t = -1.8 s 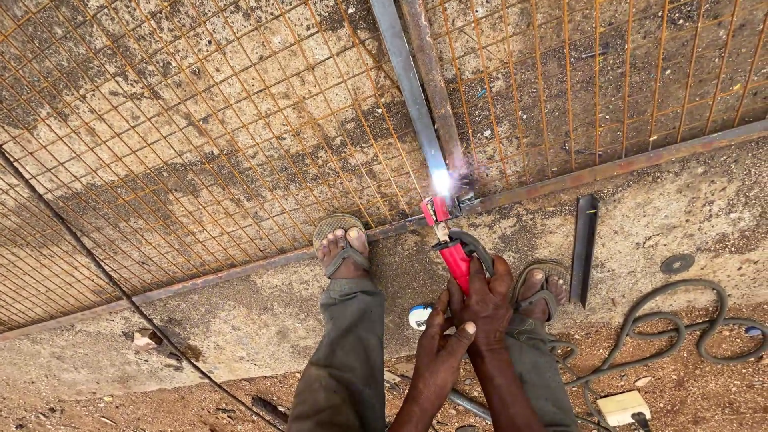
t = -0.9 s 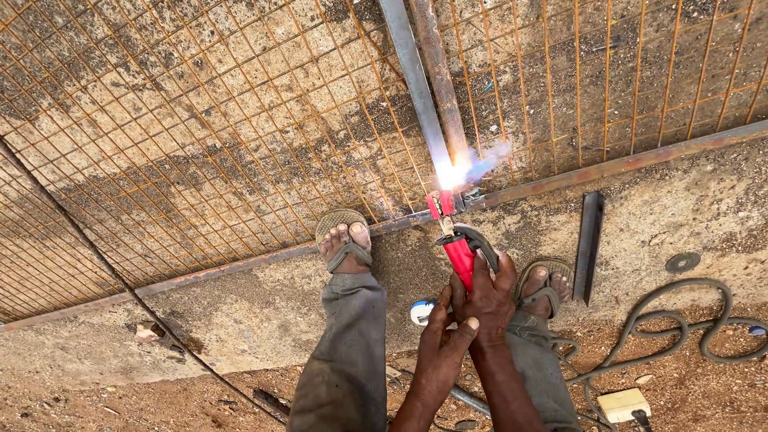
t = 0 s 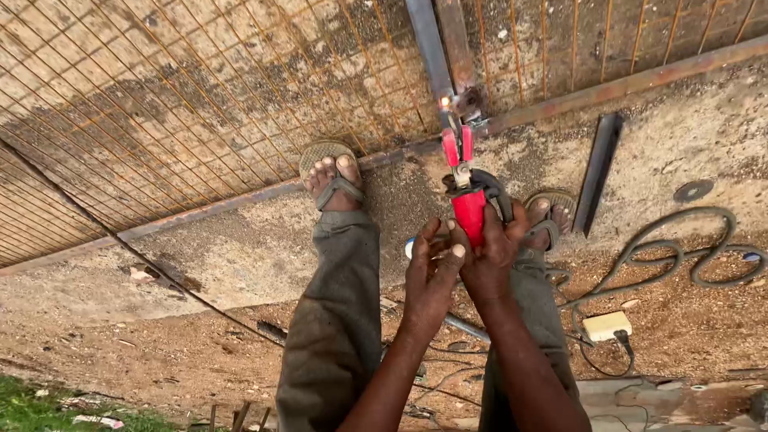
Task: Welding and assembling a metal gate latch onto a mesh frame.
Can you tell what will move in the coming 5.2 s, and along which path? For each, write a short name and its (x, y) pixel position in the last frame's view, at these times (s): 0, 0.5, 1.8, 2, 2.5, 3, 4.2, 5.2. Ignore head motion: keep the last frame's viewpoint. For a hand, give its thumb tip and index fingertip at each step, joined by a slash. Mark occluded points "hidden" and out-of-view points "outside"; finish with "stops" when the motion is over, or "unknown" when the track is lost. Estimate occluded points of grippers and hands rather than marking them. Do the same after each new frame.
red welding electrode holder: (466, 202) (434, 218) (399, 213) (399, 215) (398, 207) (400, 212) (402, 199) (402, 200)
short dark angle iron bar: (596, 174) (631, 148) (485, 176) (478, 162) (477, 187) (479, 160) (492, 197) (510, 180)
left hand: (457, 248)/(440, 221) (449, 241)/(440, 233) (419, 234)/(410, 227) (419, 233)/(409, 224) (421, 230)/(413, 229) (421, 234)/(412, 229) (424, 223)/(411, 215) (423, 224)/(411, 223)
right hand: (456, 224)/(481, 201) (577, 194)/(599, 181) (469, 212)/(494, 200) (471, 208)/(493, 199) (458, 229)/(479, 219) (475, 211)/(495, 202) (481, 236)/(499, 228) (488, 223)/(504, 220)

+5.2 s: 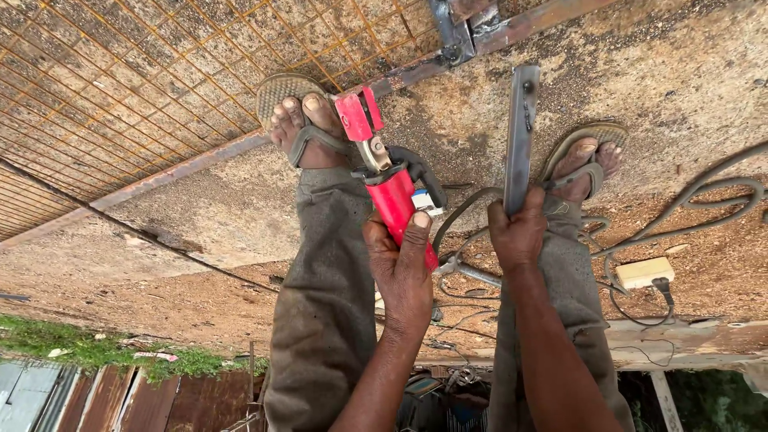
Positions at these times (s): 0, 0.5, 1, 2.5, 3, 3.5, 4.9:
red welding electrode holder: (389, 192) (389, 192) (394, 191) (392, 205) (416, 199) (604, 142) (749, 71)
short dark angle iron bar: (520, 146) (520, 147) (522, 148) (530, 140) (509, 133) (520, 152) (652, 100)
left hand: (418, 219)/(404, 218) (419, 219)/(405, 216) (421, 220)/(407, 218) (422, 230)/(408, 224) (446, 235)/(422, 212) (514, 272)/(502, 226) (503, 238)/(497, 209)
right hand: (499, 200)/(517, 195) (500, 200)/(519, 194) (502, 199)/(523, 190) (506, 196)/(525, 183) (471, 213)/(486, 176) (608, 147)/(584, 135) (737, 73)/(720, 75)

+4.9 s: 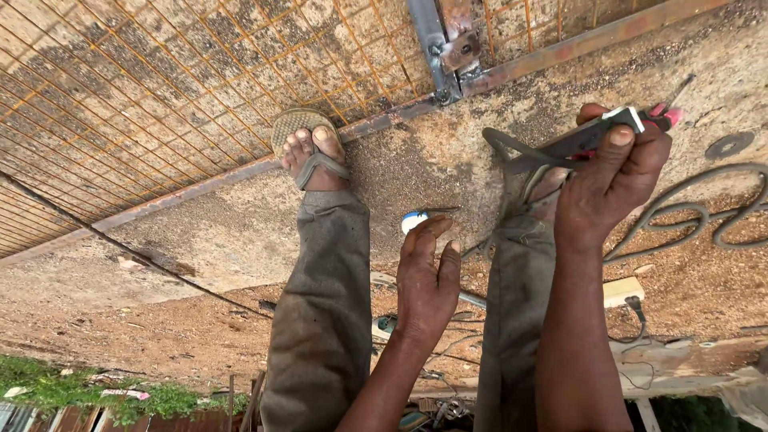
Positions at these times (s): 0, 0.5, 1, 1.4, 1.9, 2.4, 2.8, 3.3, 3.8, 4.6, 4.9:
red welding electrode holder: (624, 134) (575, 162) (575, 34) stops
short dark angle iron bar: (566, 146) (503, 230) (721, 249) (500, 161) (515, 167) (493, 115) (495, 116) (505, 147) (506, 126) (495, 73) (502, 59)
wire mesh gate panel: (210, 84) (210, 84) (210, 84) (210, 84) (210, 84) (210, 84) (210, 84) (210, 84) (210, 84) (187, 30) (194, 43)
left hand: (454, 246)/(451, 222) (471, 277)/(432, 224) (483, 270)/(478, 259) (455, 230)/(455, 220) (450, 232)/(443, 216) (448, 228)/(425, 206) (473, 223)/(463, 200) (507, 225)/(487, 224) (489, 222)/(469, 196) (375, 79)/(343, 32) (378, 93)/(363, 62)
right hand: (620, 134)/(614, 132) (533, 252)/(533, 236) outside (499, 168)/(495, 167) (512, 169)/(511, 173) (486, 126)/(492, 121) (491, 122)/(492, 126) (505, 112)/(489, 136) (492, 135)/(488, 132) (490, 86)/(487, 78) (499, 75)/(497, 73)

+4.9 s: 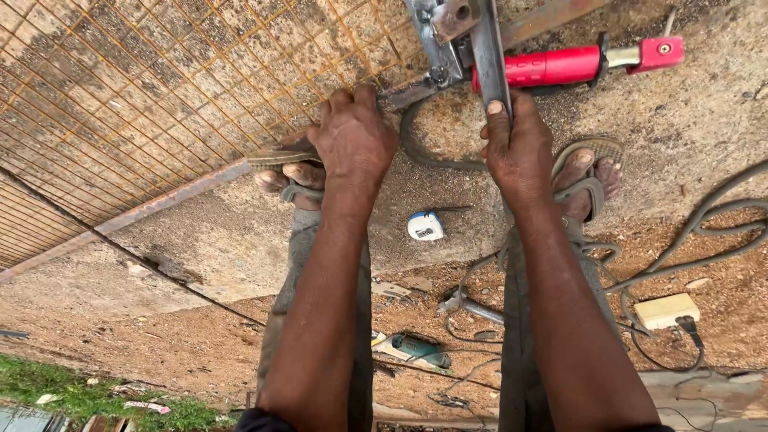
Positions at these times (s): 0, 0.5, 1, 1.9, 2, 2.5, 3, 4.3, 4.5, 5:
short dark angle iron bar: (493, 90) (497, 78) (472, 102) (466, 151) stops
small metal latch plate with hole: (455, 17) (455, 17) (455, 17) (372, 0) outside (375, 57) (438, 5) outside outside hidden
wire mesh gate panel: (204, 84) (201, 74) (173, 51) (189, 64) stops
left hand: (378, 119)/(363, 90) (380, 106)/(365, 77) (366, 100)/(350, 63) (359, 37)/outside (368, 32)/outside (385, 81)/(370, 66) (401, 128)/(399, 106) (371, 118)/(361, 85) (359, 115)/(348, 74) (359, 87)/(356, 48)
right hand: (494, 101)/(493, 97) (489, 72)/(489, 88) (461, 87)/(460, 111) (485, 188)/(507, 177) (483, 180)/(501, 166) (380, 92)/(386, 49) (441, 27)/outside outside outside (559, 31)/(565, 6)

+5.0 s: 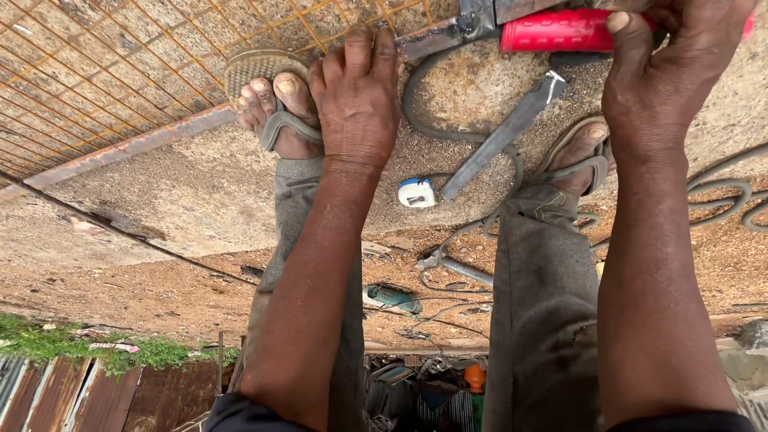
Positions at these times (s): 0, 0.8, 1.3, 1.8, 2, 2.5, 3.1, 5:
red welding electrode holder: (586, 31) (586, 31) (586, 31) (586, 31) (586, 31) (607, 32) (651, 0) (651, 0)
short dark angle iron bar: (502, 136) (502, 136) (502, 136) (519, 141) (524, 155) (569, 187) (530, 77) outside
wire mesh gate panel: (204, 54) (204, 54) (227, 73) (219, 45) (221, 48) outside stops
left hand: (381, 72)/(381, 28) (385, 80)/(398, 33) (376, 79)/(397, 42) (383, 88)/(395, 47) (386, 89)/(395, 43) (447, 117)/(449, 58) (477, 242)/(497, 202) (463, 301)/(454, 281)
right hand: (620, 22)/outside (550, 80)/(588, 45) (553, 117)/(570, 92) (508, 135)/(539, 135) (512, 156)/(529, 150) (578, 163)/(546, 156) (525, 112)/(525, 125) (425, 9)/(426, 30)

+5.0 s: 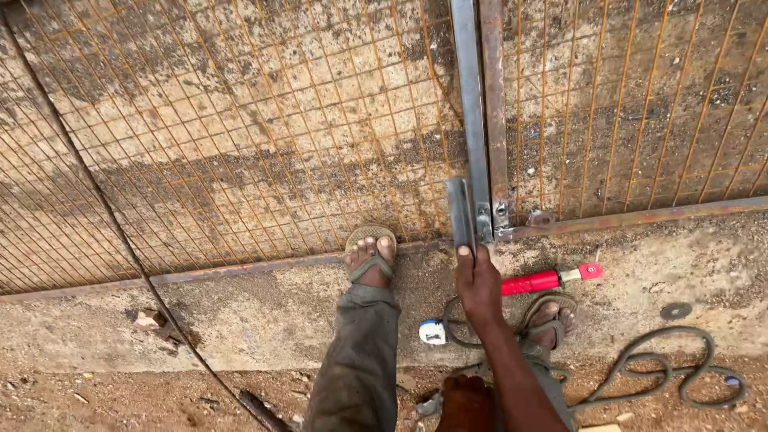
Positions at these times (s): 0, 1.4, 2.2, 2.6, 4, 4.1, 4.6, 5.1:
short dark angle iron bar: (461, 228) (469, 323) (469, 323) (469, 323) hidden hidden hidden hidden
small metal latch plate with hole: (541, 220) (541, 220) (550, 219) (515, 216) (508, 216) (509, 217) hidden hidden
left hand: outside/(479, 431) (447, 338)/(441, 321) (468, 307)/(463, 293) (479, 262)/(474, 243) (492, 233)/(487, 219) (492, 233)/(486, 219) (485, 236)/(475, 216) unknown
right hand: (461, 251)/(462, 256) (600, 223)/(618, 207) (555, 229)/(548, 206) (529, 230)/(524, 205) (525, 215)/(526, 219) (526, 215)/(526, 219) (519, 226)/(521, 233) unknown

